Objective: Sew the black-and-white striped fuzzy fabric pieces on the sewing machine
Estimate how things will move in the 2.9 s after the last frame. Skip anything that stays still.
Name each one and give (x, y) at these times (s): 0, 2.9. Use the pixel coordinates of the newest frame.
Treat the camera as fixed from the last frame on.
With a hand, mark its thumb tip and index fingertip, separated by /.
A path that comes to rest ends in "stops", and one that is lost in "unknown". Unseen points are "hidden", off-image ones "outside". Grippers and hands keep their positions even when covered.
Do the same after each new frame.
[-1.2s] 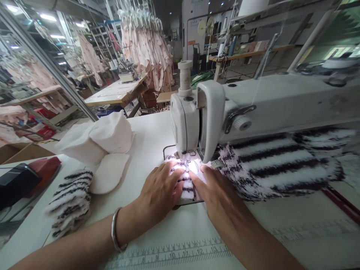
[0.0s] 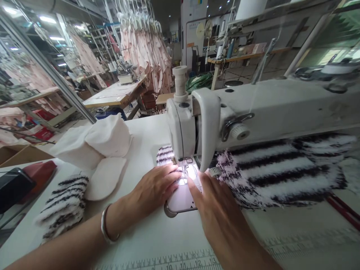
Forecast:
black-and-white striped fuzzy piece: (167, 160) outside
right hand: (206, 197)/(188, 180) (137, 184)/(143, 192)

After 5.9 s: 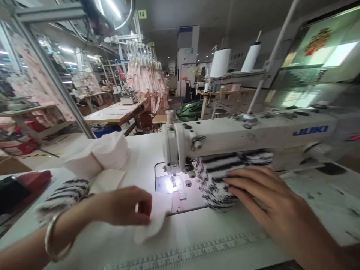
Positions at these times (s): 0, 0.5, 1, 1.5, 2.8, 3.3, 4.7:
black-and-white striped fuzzy piece: (226, 170) (231, 171) (193, 199) (157, 226) (159, 219) (162, 218) (165, 201)
white lining fabric piece: (153, 218) (162, 207) (162, 207) hidden hidden hidden hidden
left hand: (144, 220)/(143, 218) (230, 191)/(249, 200) (224, 177)/(246, 189) (161, 210)/(161, 215) (160, 192)/(159, 194) (165, 191)/(162, 192) (154, 208)/(157, 209)
right hand: (237, 191)/(229, 185) (246, 179)/(235, 179) unknown

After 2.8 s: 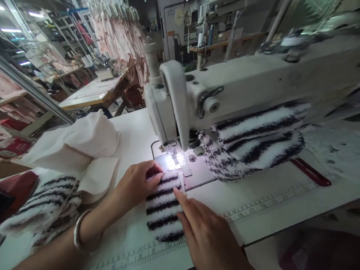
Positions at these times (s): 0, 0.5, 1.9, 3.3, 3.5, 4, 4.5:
black-and-white striped fuzzy piece: (165, 205) (168, 205) (171, 185) (166, 168) (163, 162) (165, 166) (167, 166)
left hand: (162, 174)/(162, 176) (167, 173)/(164, 173) (158, 193)/(161, 194) (167, 183)/(176, 180) (165, 176)/(175, 171) (172, 172)/(171, 165) (164, 172)/(171, 168)
right hand: (185, 214)/(175, 190) (185, 213)/(179, 189) (202, 190)/(183, 186) (194, 201)/(174, 186) (197, 192)/(173, 178) (196, 172)/(177, 168) (195, 177)/(176, 167)

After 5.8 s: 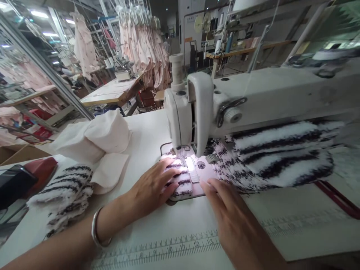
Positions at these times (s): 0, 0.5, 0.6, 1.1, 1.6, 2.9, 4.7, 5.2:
black-and-white striped fuzzy piece: (178, 178) (178, 176) (178, 172) (170, 155) (161, 150) hidden outside outside
left hand: (176, 183)/(184, 173) (177, 185)/(183, 172) (177, 182)/(182, 170) (172, 161)/(172, 159) (171, 161)/(171, 166) (129, 269)/(140, 248) outside (45, 179)/(54, 172)
right hand: (226, 207)/(200, 183) (212, 209)/(189, 187) (211, 203)/(189, 184) (208, 187)/(186, 172) (212, 199)/(188, 181) (148, 237)/outside unknown

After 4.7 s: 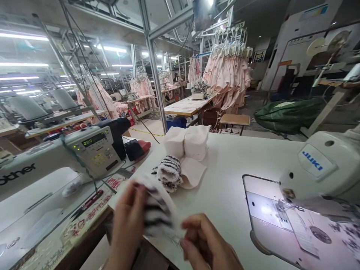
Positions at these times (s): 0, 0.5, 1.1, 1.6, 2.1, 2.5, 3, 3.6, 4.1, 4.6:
black-and-white striped fuzzy piece: (155, 208) (166, 167) (176, 170) stops
white lining fabric piece: (192, 172) (192, 172) (268, 241) (263, 228) stops
left hand: (147, 183)/(150, 181) (172, 160)/(173, 157) (252, 232)/(247, 232) unknown

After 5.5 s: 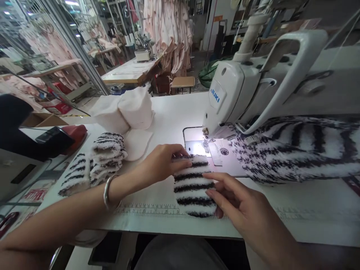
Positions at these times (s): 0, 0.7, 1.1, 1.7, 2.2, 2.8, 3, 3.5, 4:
black-and-white striped fuzzy piece: (194, 186) (193, 189) (195, 189) (198, 186) (203, 170) (207, 166) (207, 165) (202, 162) (199, 146)
left hand: (191, 163)/(187, 161) (194, 163)/(186, 159) (195, 161)/(190, 162) (196, 161)/(203, 155) (199, 169)/(211, 157) (199, 161)/(212, 151) (198, 163)/(205, 160) (204, 176)/(211, 179) (200, 159)/(208, 157)
right hand: (209, 189)/(203, 179) (210, 189)/(199, 177) (215, 195)/(205, 173) (224, 198)/(206, 178) (227, 174)/(209, 159) (241, 173)/(214, 157) (256, 198)/(227, 174) (231, 204)/(208, 182) (226, 177)/(206, 162)

